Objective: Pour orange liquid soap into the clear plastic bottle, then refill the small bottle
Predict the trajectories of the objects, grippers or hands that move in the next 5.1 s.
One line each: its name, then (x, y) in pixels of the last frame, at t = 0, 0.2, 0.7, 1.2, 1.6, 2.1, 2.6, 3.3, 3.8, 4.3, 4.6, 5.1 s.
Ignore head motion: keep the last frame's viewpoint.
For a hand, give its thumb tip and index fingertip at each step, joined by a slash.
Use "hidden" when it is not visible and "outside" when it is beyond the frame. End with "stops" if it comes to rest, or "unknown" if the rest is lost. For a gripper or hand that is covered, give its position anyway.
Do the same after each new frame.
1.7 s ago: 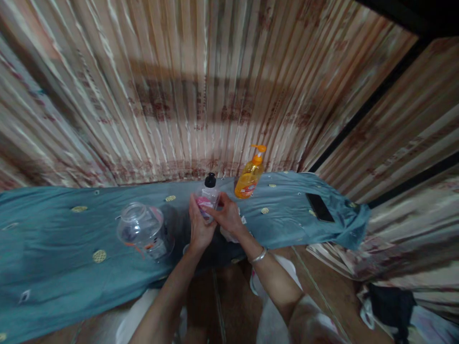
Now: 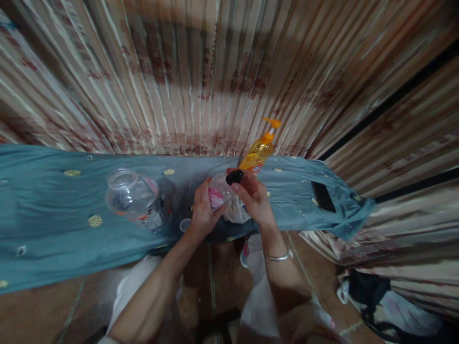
right hand: (232, 186)/(235, 173) (228, 185)/(238, 174) (225, 183)/(237, 174) (224, 185)/(234, 174) (223, 185)/(231, 172) (222, 186)/(231, 172) (221, 187)/(231, 173) (225, 184)/(230, 174) (228, 183)/(233, 172) (232, 184)/(232, 169) (233, 184)/(232, 169) (227, 187)/(234, 174)

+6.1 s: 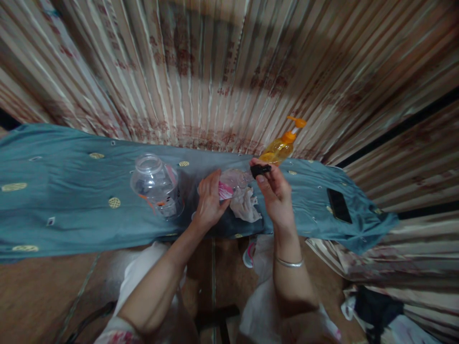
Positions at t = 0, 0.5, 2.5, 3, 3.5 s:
small clear bottle with pink label: (232, 184) (236, 195) (209, 174) (171, 176) hidden
black bottle cap: (260, 169) (238, 176) hidden hidden hidden
left hand: (231, 197)/(220, 172) (233, 209)/(224, 181) (227, 201)/(186, 154) (207, 210)/(143, 149) unknown
right hand: (259, 177)/(258, 163) (239, 178)/(235, 178) unknown

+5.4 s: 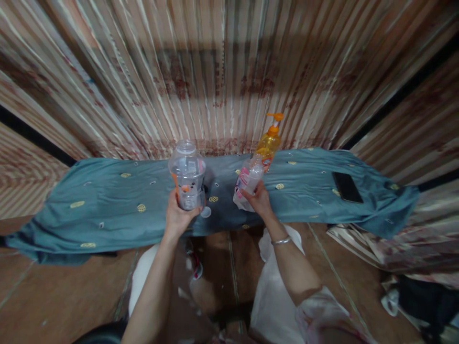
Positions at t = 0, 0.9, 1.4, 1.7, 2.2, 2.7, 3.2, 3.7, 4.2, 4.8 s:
small clear bottle with pink label: (250, 178) (246, 174) (245, 179) (244, 180) (243, 180) stops
large clear bottle with orange and silver label: (187, 178) (208, 166) (208, 171) (204, 173) (201, 172) (205, 171) (201, 173) (200, 174) (198, 173) (195, 172)
left hand: (203, 208)/(183, 187) (200, 189)/(192, 181) (195, 188)/(193, 181) (185, 184)/(188, 181) (176, 175)/(184, 174) (181, 169)/(189, 169) (177, 170)/(184, 168) (178, 172)/(181, 171) (174, 171)/(181, 169) (171, 168)/(175, 168)

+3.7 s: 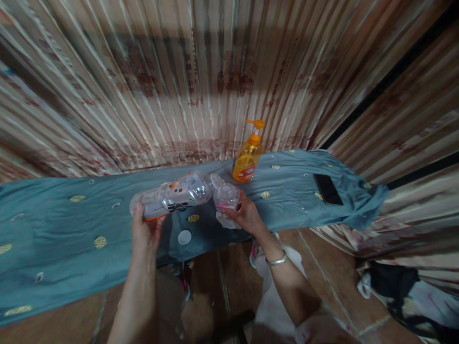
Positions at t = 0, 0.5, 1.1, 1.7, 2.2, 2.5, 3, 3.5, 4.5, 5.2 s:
large clear bottle with orange and silver label: (174, 196) (171, 196) (165, 197) (168, 197) (167, 194) (164, 194) (162, 192) (162, 190) (159, 188) (159, 188)
left hand: (143, 200)/(148, 195) (137, 200)/(148, 194) (129, 202)/(138, 195) (134, 196)/(142, 192) (134, 206)/(135, 195) (130, 207)/(129, 192) (128, 202)/(134, 196) (127, 201)/(134, 196) (131, 198)/(134, 191) (131, 196)/(132, 190)

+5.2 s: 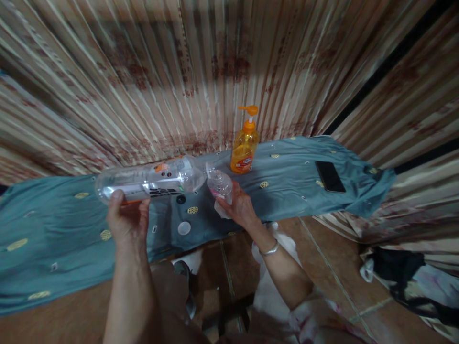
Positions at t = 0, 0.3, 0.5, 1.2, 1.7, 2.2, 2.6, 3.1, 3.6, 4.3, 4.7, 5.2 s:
left hand: (123, 191)/(125, 185) (122, 190)/(127, 185) (122, 190)/(128, 185) (122, 190)/(128, 182) (125, 192)/(128, 184) (123, 190)/(130, 184) (122, 190)/(132, 184) (130, 190)/(137, 185) (132, 189)/(136, 184) (131, 191)/(132, 184) (130, 189)/(134, 186) (129, 189)/(135, 186)

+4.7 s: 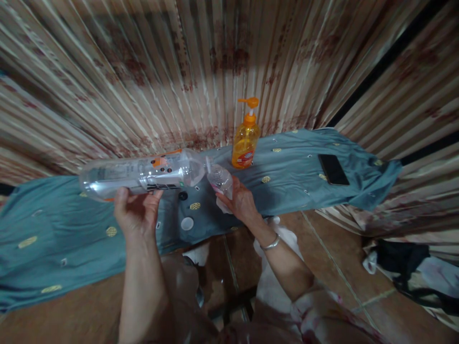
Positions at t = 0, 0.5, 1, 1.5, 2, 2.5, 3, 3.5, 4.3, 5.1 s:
large clear bottle with orange and silver label: (144, 176) (144, 174) (145, 175) (147, 174) (149, 175) (149, 175) (148, 175) (147, 174) (148, 173) (154, 174)
left hand: (130, 186)/(134, 182) (129, 185)/(136, 183) (130, 185)/(136, 183) (132, 185)/(135, 182) (133, 187)/(137, 182) (133, 186)/(137, 183) (135, 186)/(138, 184) (134, 186)/(137, 184) (135, 186)/(135, 180) (140, 184)/(142, 181)

